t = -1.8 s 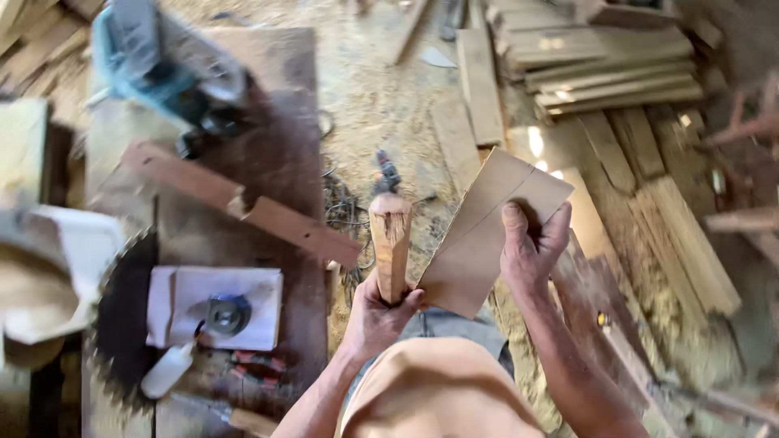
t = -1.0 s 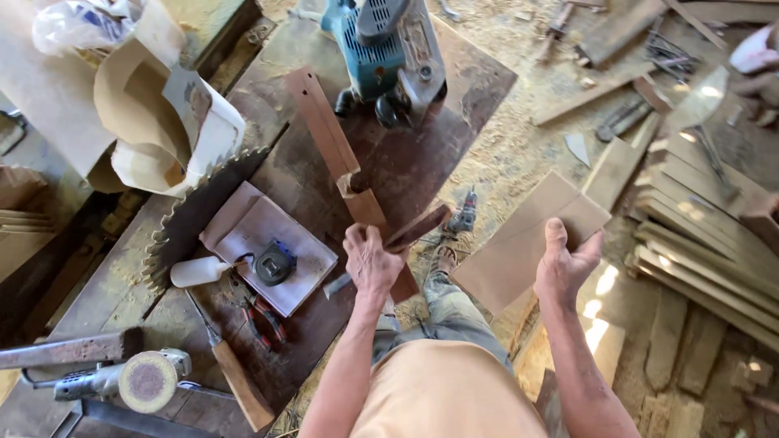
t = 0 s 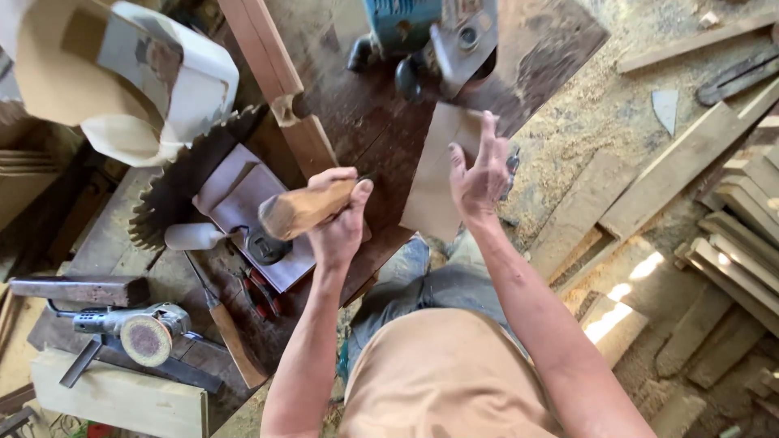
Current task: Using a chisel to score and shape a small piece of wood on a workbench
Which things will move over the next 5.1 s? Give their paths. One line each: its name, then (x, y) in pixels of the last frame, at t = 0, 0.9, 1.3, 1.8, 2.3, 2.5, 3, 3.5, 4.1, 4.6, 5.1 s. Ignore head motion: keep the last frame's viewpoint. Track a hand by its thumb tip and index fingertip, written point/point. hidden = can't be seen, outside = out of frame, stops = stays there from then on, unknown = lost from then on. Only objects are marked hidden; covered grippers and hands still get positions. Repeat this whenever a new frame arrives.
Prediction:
large wooden-handled chisel: (319, 204) (328, 219) (317, 225) (302, 205) (333, 124) (324, 115) (309, 133) (310, 126) (322, 113) (325, 117) (317, 134)
small thin rectangular wood piece: (447, 170) (447, 167) (448, 167) (447, 166) (448, 166) (447, 169) (433, 179) stops
left hand: (370, 179)/(353, 176) (375, 179)/(375, 176) (384, 175)/(371, 182) (370, 171)/(367, 166) (415, 118)/(414, 115) (412, 121)/(411, 117) (396, 128)/(398, 128) (398, 127)/(400, 127) (400, 128)/(400, 131) (398, 138)/(397, 142) (394, 153)/(391, 155)
right hand: (454, 142)/(490, 113) (416, 219)/(443, 148) (421, 201)/(432, 173) (422, 192)/(442, 127) (420, 196)/(443, 124) (423, 199)/(438, 124) (409, 208)/(419, 137) (409, 207)/(420, 137) (411, 205)/(420, 139) (404, 202)/(422, 139) (414, 201)/(421, 139)

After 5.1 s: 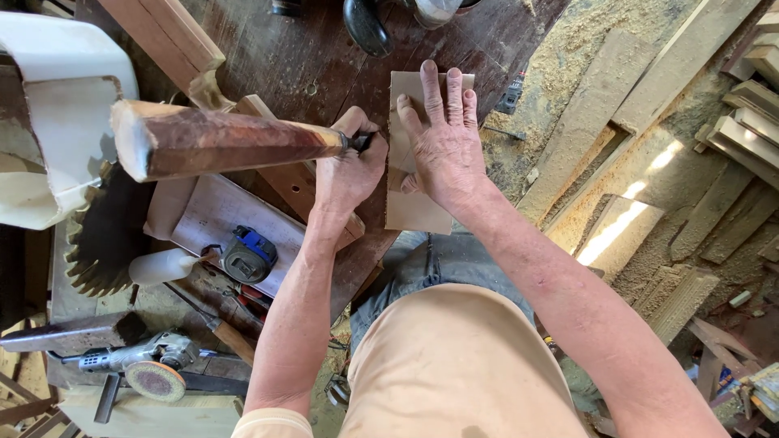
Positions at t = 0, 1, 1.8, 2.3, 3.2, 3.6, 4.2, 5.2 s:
large wooden-handled chisel: (262, 139) (269, 193) (255, 140) (251, 148) (262, 145) (282, 173) (253, 248) (279, 250)
left hand: (371, 137)/(367, 143) (375, 184)/(379, 188) (373, 113)/(372, 122) (370, 120)/(372, 126) (374, 154)/(371, 162) (381, 160)/(369, 176) (356, 200)/(361, 201) (365, 196)/(368, 189)
right hand: (408, 178)/(402, 99) (404, 184)/(401, 98) (388, 182)/(401, 98) (392, 178)/(401, 99) (400, 192)/(399, 96) (402, 192)/(402, 96) (403, 183)/(395, 81) (393, 213)/(398, 141)

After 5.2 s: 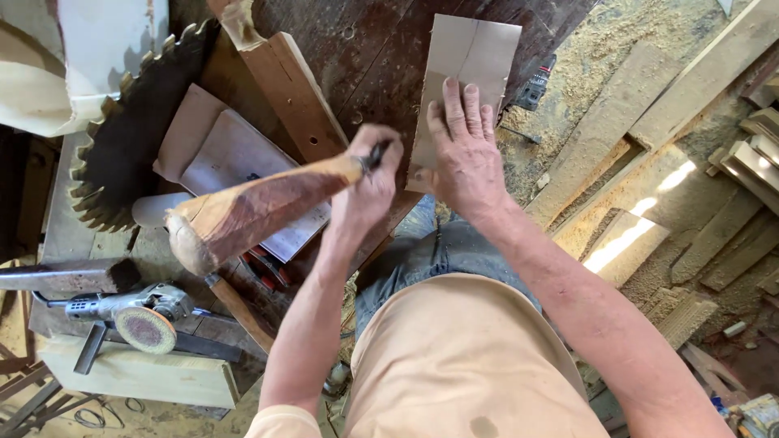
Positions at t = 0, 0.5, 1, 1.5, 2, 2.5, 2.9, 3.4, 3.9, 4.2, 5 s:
large wooden-handled chisel: (298, 192) (300, 187) (306, 191) (314, 182) (315, 196) (321, 206) (326, 224) (300, 216) (291, 187) (307, 206) (307, 208)
left hand: (394, 146)/(398, 140) (403, 152)/(400, 146) (408, 154)/(405, 150) (410, 155)/(407, 153) (410, 167)/(410, 166) (408, 181)/(404, 185) (406, 188)/(406, 189) (387, 164)/(393, 157) (405, 144)/(408, 138) stops
right hand: (415, 178)/(431, 99) (424, 174)/(426, 125) (424, 174)/(426, 124) (428, 169)/(426, 126) (420, 177)/(425, 126) (417, 186)/(427, 125) stops

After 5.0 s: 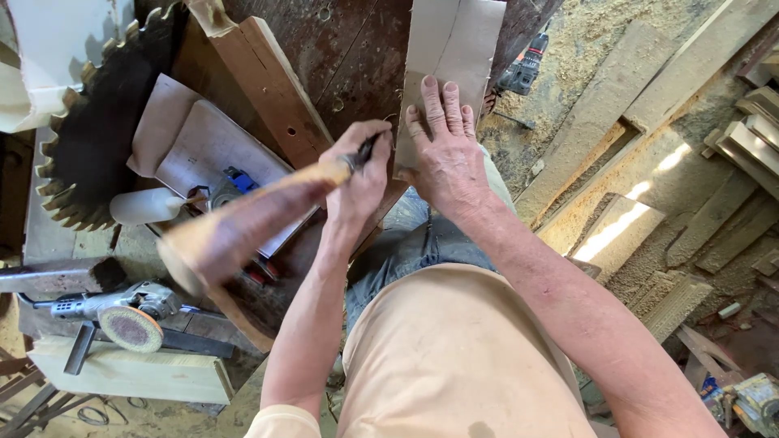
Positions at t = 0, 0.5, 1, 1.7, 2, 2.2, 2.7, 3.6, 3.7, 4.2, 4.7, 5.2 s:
large wooden-handled chisel: (286, 201) (264, 159) (245, 182) (262, 200) (272, 172) (270, 166) (262, 157) (268, 154) (265, 155) (280, 153) (288, 163) (303, 185)
small thin rectangular wood piece: (446, 89) (446, 88) (445, 90) (447, 63) stops
left hand: (385, 135)/(386, 123) (386, 122)/(390, 118) (359, 130)/(365, 121) (370, 135)/(379, 126) (380, 112)/(387, 107) (380, 112)/(389, 105) (381, 108)/(390, 106) (382, 105)/(391, 103) (381, 106)/(391, 104) (387, 102)/(393, 106) (398, 113)/(399, 110) (397, 125)/(401, 123)
right hand: (400, 177)/(407, 108) (403, 177)/(407, 108) (402, 176)/(408, 109) (424, 173)/(412, 83) (419, 146)/(411, 87) (420, 144)/(412, 85) (422, 143)/(412, 87) (406, 153)/(411, 85) (407, 151)/(410, 86) (415, 148)/(409, 84) (418, 154)/(415, 91) (425, 152)/(416, 93)

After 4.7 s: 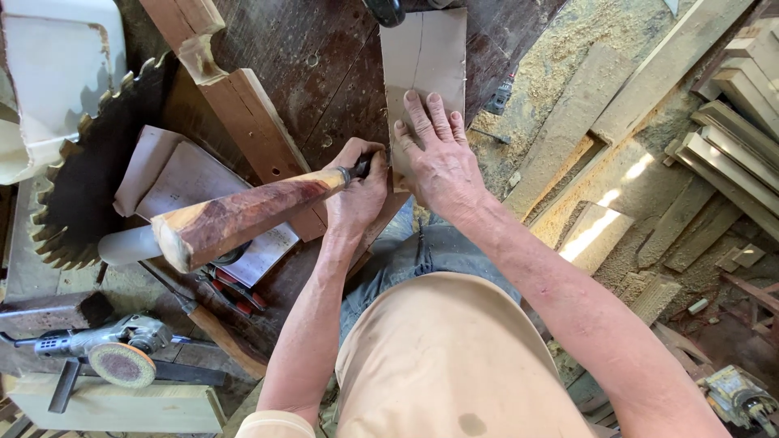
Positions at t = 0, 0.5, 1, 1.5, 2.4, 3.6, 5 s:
large wooden-handled chisel: (282, 201) (297, 221) (301, 236) (315, 258) (256, 247) (272, 224) (251, 154)
small thin rectangular wood piece: (426, 101) (426, 100) (426, 100) (428, 102) (428, 101) (400, 112) (410, 108)
left hand: (385, 150)/(386, 147) (384, 162)/(388, 160) (387, 174)/(390, 171) (391, 187)/(394, 187) (346, 166)/(352, 159) (332, 122)/(333, 116) (331, 50)/(329, 44)
right hand: (404, 184)/(399, 127) (410, 181)/(400, 128) (409, 183)/(402, 128) (406, 183)/(401, 126) (406, 187)/(399, 121) (416, 169)/(369, 85) (409, 136)/(373, 68)

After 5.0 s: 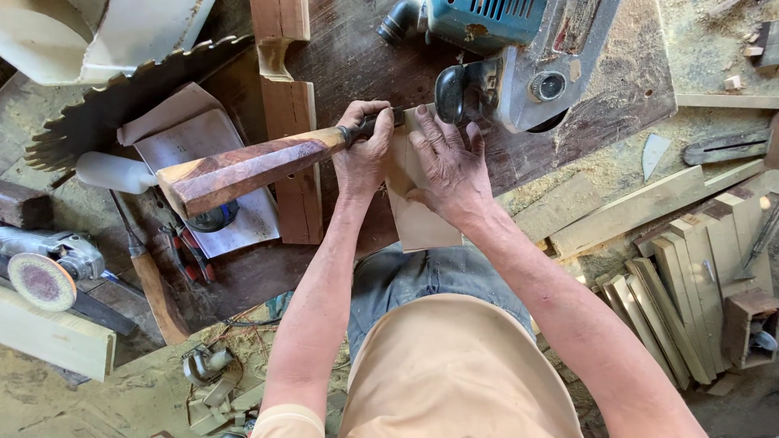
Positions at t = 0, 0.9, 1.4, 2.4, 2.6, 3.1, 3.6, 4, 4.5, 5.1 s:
large wooden-handled chisel: (280, 158) (284, 117) (282, 113) (284, 116) (285, 115) (290, 116) (297, 128) (300, 138) (305, 152) (310, 170)
left hand: (388, 111)/(389, 105) (390, 105)/(393, 112) (389, 105)/(392, 112) (395, 119)/(398, 126) (395, 121)/(397, 127) (396, 133)/(393, 139) (399, 145)/(400, 152) (399, 154)/(398, 160) (399, 165)/(396, 172) (398, 177)/(395, 184)

